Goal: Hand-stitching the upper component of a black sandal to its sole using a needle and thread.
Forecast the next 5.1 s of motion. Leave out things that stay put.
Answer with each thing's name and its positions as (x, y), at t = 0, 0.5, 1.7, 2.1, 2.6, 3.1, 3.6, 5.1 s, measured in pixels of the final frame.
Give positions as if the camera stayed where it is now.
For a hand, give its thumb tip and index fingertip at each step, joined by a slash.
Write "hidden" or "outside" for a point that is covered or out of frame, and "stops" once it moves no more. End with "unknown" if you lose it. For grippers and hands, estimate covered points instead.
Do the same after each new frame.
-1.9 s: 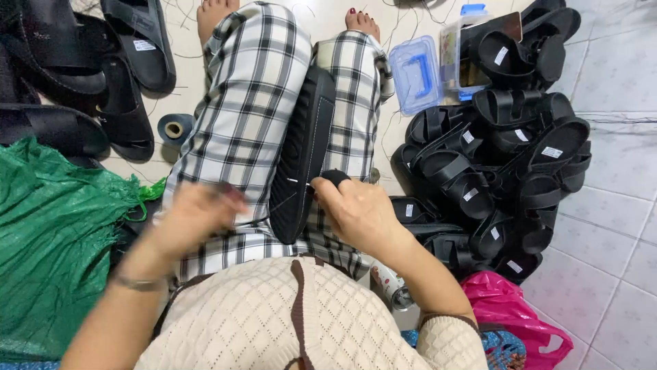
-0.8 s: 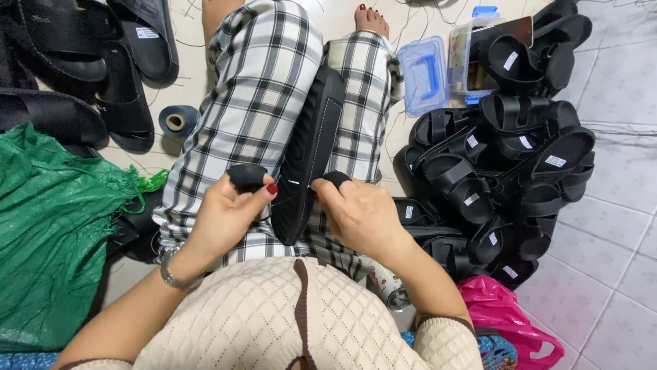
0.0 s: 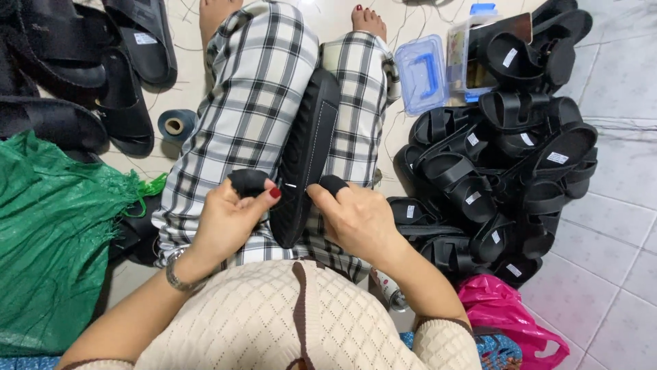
wooden-handled stitching awl: (333, 195) (372, 215) (331, 196) (335, 192) (381, 211) (369, 211) (487, 185) (350, 192)
left hand: (275, 197)/(269, 184) (285, 224)/(273, 198) (262, 214)/(254, 201) (279, 191)/(280, 175) (286, 230)/(265, 184) (304, 228)/(294, 158) (141, 170)/(125, 140) (286, 220)/(295, 121)
right hand: (326, 201)/(312, 189) (387, 229)/(338, 192) (334, 204)/(291, 177) (323, 198)/(312, 188) (349, 225)/(349, 190) (348, 222)/(341, 213) (484, 166)/(494, 147) (344, 202)/(319, 181)

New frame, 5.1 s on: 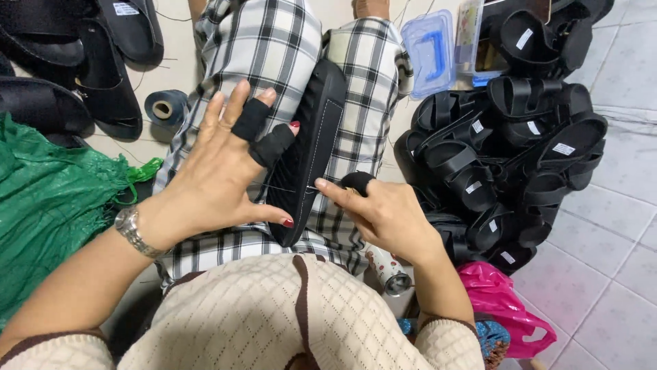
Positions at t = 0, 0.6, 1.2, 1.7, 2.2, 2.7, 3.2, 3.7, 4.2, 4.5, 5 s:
wooden-handled stitching awl: (354, 195) (355, 194) (341, 196) (350, 202) (334, 195) (335, 195) (373, 212) (363, 202) (501, 200) (373, 208) (367, 174)
thin stitching thread: (280, 188) (282, 190) (277, 192) (285, 193) (278, 189) (287, 192) (280, 186) (324, 190) (285, 179) (288, 194) (290, 203)
left hand: (286, 226)/(297, 123) (295, 229)/(300, 129) (290, 231)/(296, 129) (305, 232)/(301, 131) (293, 231)/(292, 129) (282, 198)/(286, 179) (282, 217)/(250, 152) (293, 211)/(286, 163) (124, 147)/(119, 111) (274, 237)/(283, 229) (280, 234)/(246, 249)
right hand: (347, 205)/(321, 184) (355, 204)/(321, 184) (336, 203)/(307, 180) (347, 210)/(316, 181) (332, 199)/(310, 176) (326, 195)/(321, 188) (338, 219)/(339, 190) (351, 216)/(348, 208) (499, 188)/(513, 152) (340, 205)/(338, 200) (333, 166)/(334, 168)

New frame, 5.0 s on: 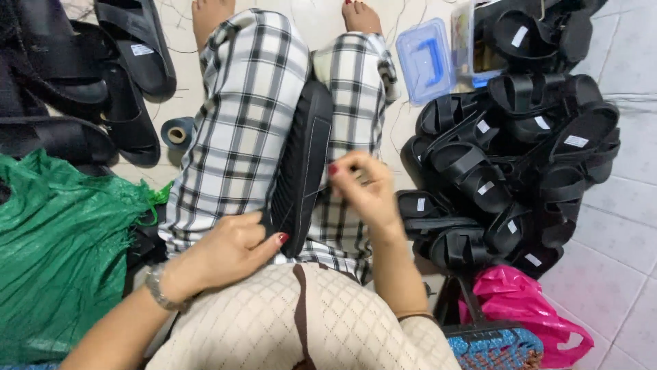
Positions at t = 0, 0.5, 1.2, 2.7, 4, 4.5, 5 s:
wooden-handled stitching awl: (359, 177) (353, 191) (341, 191) (366, 199) (381, 173) (403, 182) (359, 183)
black sandal with ribbed sole: (302, 168) (302, 168) (304, 154) (313, 158) (304, 164) (304, 164) (306, 158)
thin stitching thread: (288, 210) (281, 188) hidden (291, 181) (316, 188) (288, 185) (281, 179)
left hand: (282, 240)/(251, 256) (279, 211)/(274, 119) (295, 225)/(301, 130) (313, 226)/(292, 157) (285, 199)/(248, 195) (145, 142)/(112, 162) (300, 222)/(295, 119)
right hand: (327, 171)/(328, 172) (346, 201)/(319, 182) (340, 207)/(311, 178) (350, 217)/(350, 218) (360, 173)/(355, 182) (383, 178)/(362, 155) (348, 189)/(324, 173)

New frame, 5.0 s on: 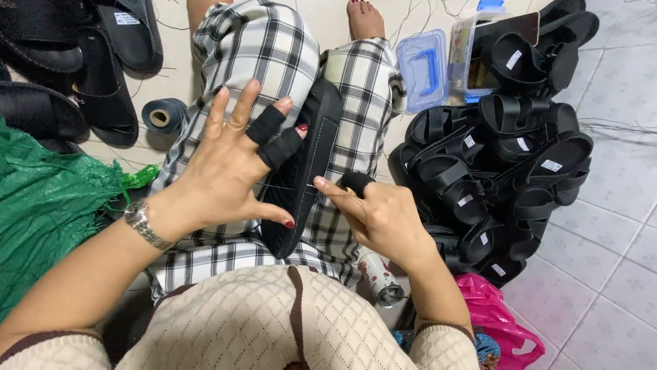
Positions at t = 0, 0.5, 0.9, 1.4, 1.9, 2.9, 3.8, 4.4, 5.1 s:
wooden-handled stitching awl: (355, 196) (336, 191) (350, 198) (400, 234) (374, 200) (490, 197) (370, 165) (355, 189) (345, 187)
thin stitching thread: (277, 187) (274, 186) (282, 195) (278, 184) (283, 179) (279, 182) (277, 207) (280, 181) (275, 185)
left hand: (291, 229)/(300, 129) (291, 228)/(304, 127) (249, 221)/(270, 210) (295, 217)/(274, 166) (295, 225)/(279, 151) (120, 154)/(93, 141) (262, 231)/(234, 248) (285, 220)/(298, 117) (288, 221)/(306, 124)
right hand: (343, 200)/(320, 183) (320, 197)/(307, 176) (432, 220)/(408, 193) (395, 236)/(373, 210) (338, 215)/(340, 210) (492, 186)/(504, 156) (333, 153)/(334, 150) (343, 197)/(322, 177) (330, 195)/(315, 172)

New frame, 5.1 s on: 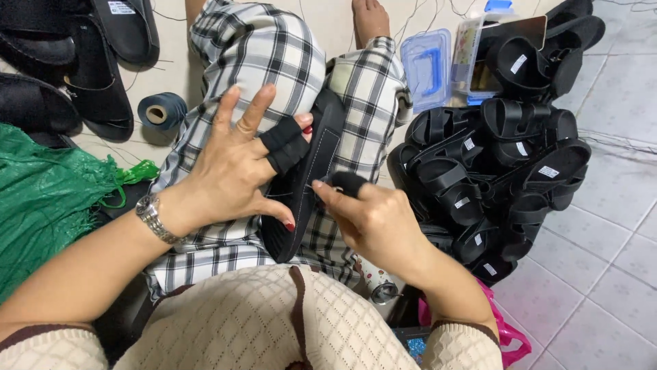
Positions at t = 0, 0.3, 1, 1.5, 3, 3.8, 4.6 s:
wooden-handled stitching awl: (349, 197) (363, 204) (401, 238) (372, 215) (377, 201) (359, 192) (343, 187)
thin stitching thread: (279, 195) (287, 195) (290, 190) (304, 189) hidden (286, 186) (296, 181)
left hand: (290, 230)/(313, 135) (284, 203)/(252, 189) (303, 221)/(285, 174) (307, 227)/(295, 156) (291, 217)/(283, 186) (258, 191)/(243, 92) (297, 221)/(312, 129)
right hand: (334, 206)/(320, 183) (397, 167)/(399, 151) (385, 245)/(372, 220) (340, 229)/(343, 227) (353, 210)/(350, 216) (351, 200)/(328, 181) (337, 198)/(314, 174)

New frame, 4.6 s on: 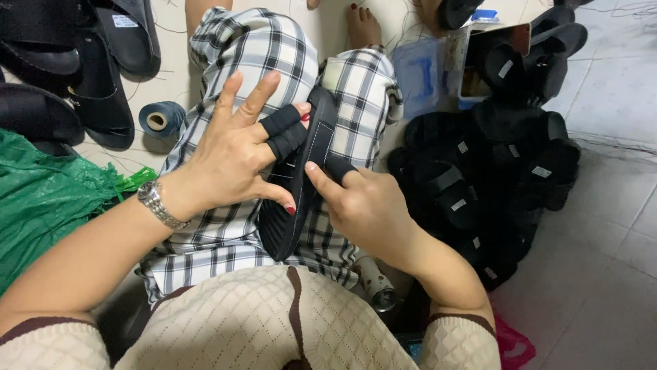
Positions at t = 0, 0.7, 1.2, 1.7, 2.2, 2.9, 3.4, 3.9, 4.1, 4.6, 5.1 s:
wooden-handled stitching awl: (339, 181) (345, 190) (366, 199) (369, 208) (386, 186) (370, 164) (358, 179) (356, 178) (341, 171) (357, 184) (359, 178)
thin stitching thread: (293, 174) (301, 171) (289, 171) (289, 171) (281, 162) (283, 208) hidden hidden hidden (288, 173) (283, 178)
left hand: (294, 213)/(307, 122) (311, 202)/(281, 186) (304, 211)/(286, 144) (301, 206)/(287, 151) (243, 159)/(214, 152) (276, 236)/(236, 253) (257, 174)/(235, 75) (298, 210)/(302, 129) (298, 204)/(307, 114) (281, 184)/(291, 172) (264, 171)/(276, 170)
right hand: (333, 190)/(310, 167) (339, 194)/(320, 177) (326, 201)/(328, 193) (359, 204)/(345, 187) (369, 190)/(360, 163) (343, 147)/(342, 155) (348, 185)/(330, 162) (355, 186)/(326, 159) (340, 176)/(314, 154) (340, 206)/(344, 192) (346, 174)/(335, 144)

